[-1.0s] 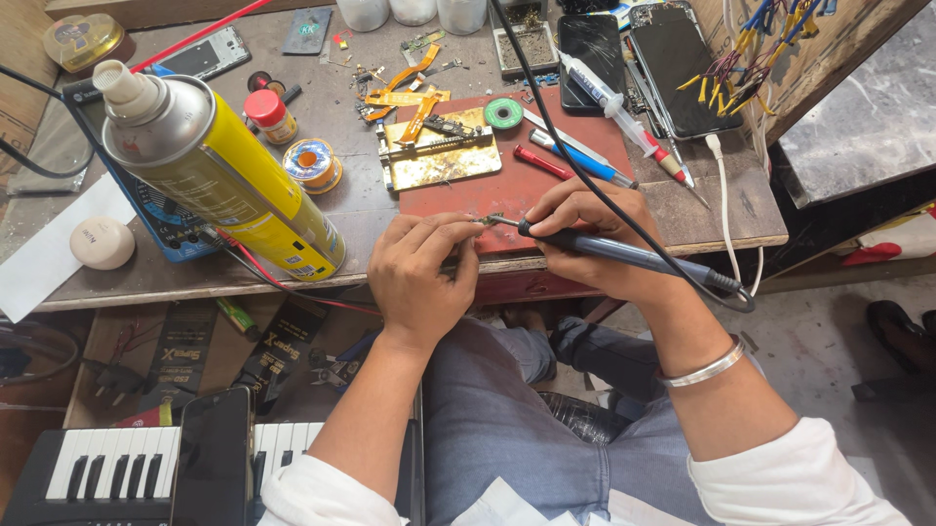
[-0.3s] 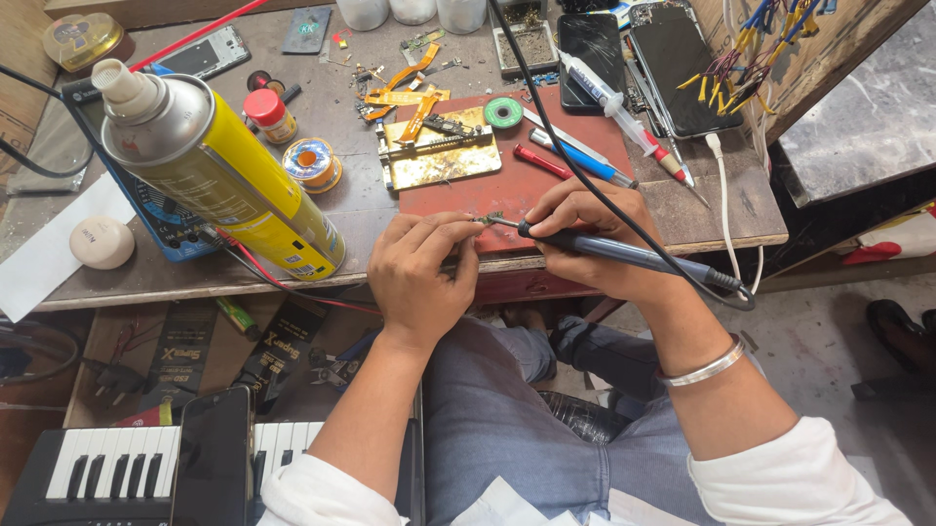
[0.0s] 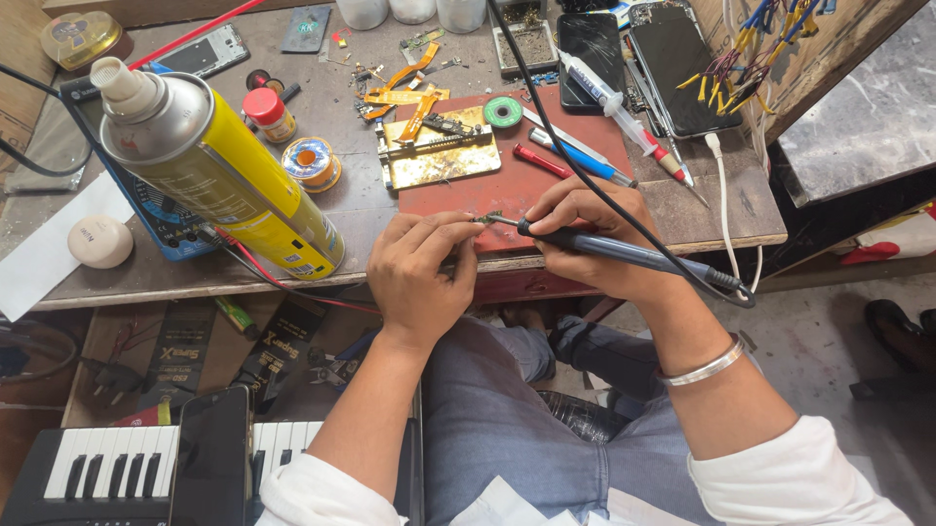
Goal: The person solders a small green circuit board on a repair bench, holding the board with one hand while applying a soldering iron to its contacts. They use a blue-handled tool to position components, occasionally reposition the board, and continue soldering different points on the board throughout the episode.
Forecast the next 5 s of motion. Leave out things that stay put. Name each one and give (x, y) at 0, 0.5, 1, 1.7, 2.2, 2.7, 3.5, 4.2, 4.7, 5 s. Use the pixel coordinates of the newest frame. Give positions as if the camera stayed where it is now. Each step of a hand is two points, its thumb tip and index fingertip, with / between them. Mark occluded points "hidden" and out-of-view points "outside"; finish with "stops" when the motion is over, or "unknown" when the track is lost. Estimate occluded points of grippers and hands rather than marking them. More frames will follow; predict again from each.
blue-grey soldering iron: (614, 250) (614, 248) (631, 243) (661, 230) (754, 204) (772, 210) (771, 214) (753, 207) (736, 208) (736, 203)
small green circuit board: (490, 218) (490, 216) (486, 228) (497, 236) (514, 245) stops
silver metal tweezers: (565, 136) (565, 136) (565, 136) (565, 136) (565, 136) (565, 136) (564, 158) (502, 146) (455, 137) (497, 216)
left hand: (466, 239)/(476, 228) (466, 237)/(478, 227) (462, 234)/(468, 224) (469, 255)/(479, 245) (512, 235)/(525, 222) (633, 127)/(662, 133) (630, 168)/(643, 153) (550, 180)/(556, 165) (574, 212)/(590, 171) (592, 230)/(597, 198)
right hand: (540, 245)/(541, 228) (541, 245)/(545, 232) (553, 239)/(553, 223) (576, 211)/(585, 197) (679, 157)/(703, 136) (730, 146)/(750, 127) (718, 151)/(743, 129) (696, 158)/(721, 137) (680, 159)/(700, 140) (681, 164)/(701, 142)

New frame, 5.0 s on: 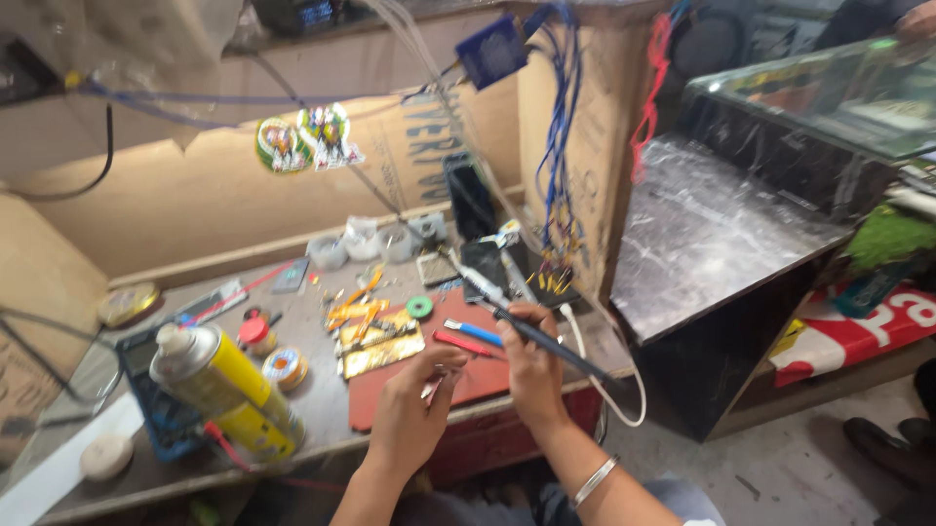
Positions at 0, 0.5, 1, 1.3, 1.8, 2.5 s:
blue-grey soldering iron: (544, 340) (551, 336) (535, 333) (535, 335) (513, 333) (490, 351)
small green circuit board: (415, 398) (415, 398) (407, 387) (408, 387) (406, 384) (381, 379)
silver metal tweezers: (434, 386) (392, 437) (417, 459) (426, 459) (424, 451) (386, 450)
left hand: (452, 374)/(450, 352) (394, 408)/(383, 401) (402, 421)/(390, 416) (409, 428)/(396, 418) (396, 419)/(383, 413) (356, 405)/(340, 403)
right hand: (502, 322)/(511, 307) (500, 319)/(513, 304) (489, 322)/(501, 308) (490, 322)/(502, 309) (465, 340)/(475, 325) (442, 351)/(456, 338)

